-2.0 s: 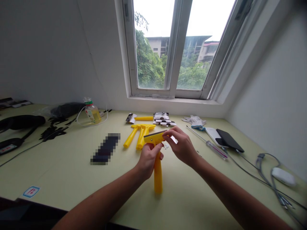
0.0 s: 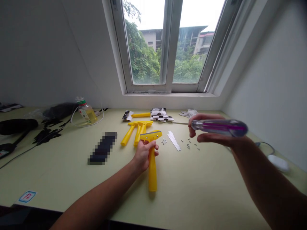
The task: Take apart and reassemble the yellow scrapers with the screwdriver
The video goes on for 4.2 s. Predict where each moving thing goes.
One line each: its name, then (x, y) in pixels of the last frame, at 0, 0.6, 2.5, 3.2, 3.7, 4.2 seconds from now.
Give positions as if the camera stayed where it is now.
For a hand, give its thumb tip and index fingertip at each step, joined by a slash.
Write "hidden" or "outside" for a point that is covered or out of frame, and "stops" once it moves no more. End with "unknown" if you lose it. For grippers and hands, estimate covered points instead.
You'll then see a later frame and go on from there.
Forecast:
screwdriver with clear purple handle: (204, 125) (206, 134) hidden (190, 124) (190, 124) (190, 127)
right hand: (196, 138)/(191, 128) (186, 135)/(193, 142) unknown

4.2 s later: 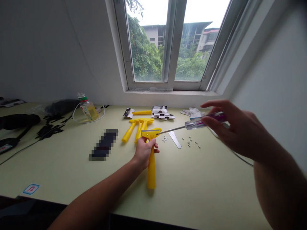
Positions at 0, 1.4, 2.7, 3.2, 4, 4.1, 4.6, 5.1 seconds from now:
screwdriver with clear purple handle: (192, 125) (191, 122) (194, 123) (198, 121) (205, 134) stops
left hand: (156, 139)/(153, 136) (158, 137)/(153, 136) (157, 139)/(154, 136) (159, 140)/(155, 137) (158, 142)/(159, 138) (158, 142)/(159, 139) (152, 140)/(155, 136) (153, 145)/(157, 137)
right hand: (203, 120)/(200, 106) (201, 119)/(201, 111) (204, 122)/(200, 113) (207, 115)/(210, 114) (210, 139)/(212, 138) (204, 134)/(205, 133) (165, 114)/(166, 112) (165, 112)/(164, 111)

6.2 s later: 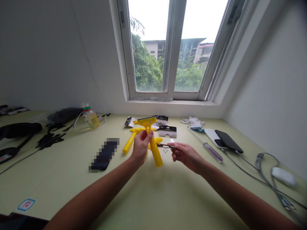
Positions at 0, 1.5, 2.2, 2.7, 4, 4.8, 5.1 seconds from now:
yellow scraper with blade: (152, 140) (152, 134) (144, 124) (151, 127) (173, 149) (143, 125) (136, 120)
black and white cardboard sleeve: (166, 146) (169, 135) (163, 147) (162, 147) (166, 134) (132, 123) (127, 121)
left hand: (153, 132)/(153, 132) (163, 134)/(161, 129) (144, 114)/(144, 116) (155, 121)/(152, 118) (157, 127)/(160, 122) unknown
right hand: (173, 145)/(168, 145) (181, 124)/(171, 129) (165, 140)/(161, 140) (166, 134)/(160, 135) (172, 130)/(173, 128) (166, 136)/(166, 138) (164, 143)/(163, 145)

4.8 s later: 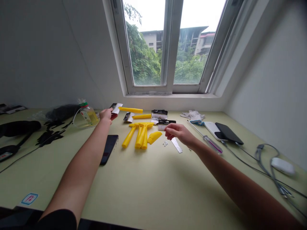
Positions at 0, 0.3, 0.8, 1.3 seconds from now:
yellow scraper with blade: (141, 119) (134, 114) (139, 113) (140, 112)
black and white cardboard sleeve: (131, 117) (125, 115) (129, 115) (130, 114)
right hand: (165, 129)/(165, 132) (163, 136)/(162, 138) (162, 141)/(160, 143) (167, 136)/(166, 137)

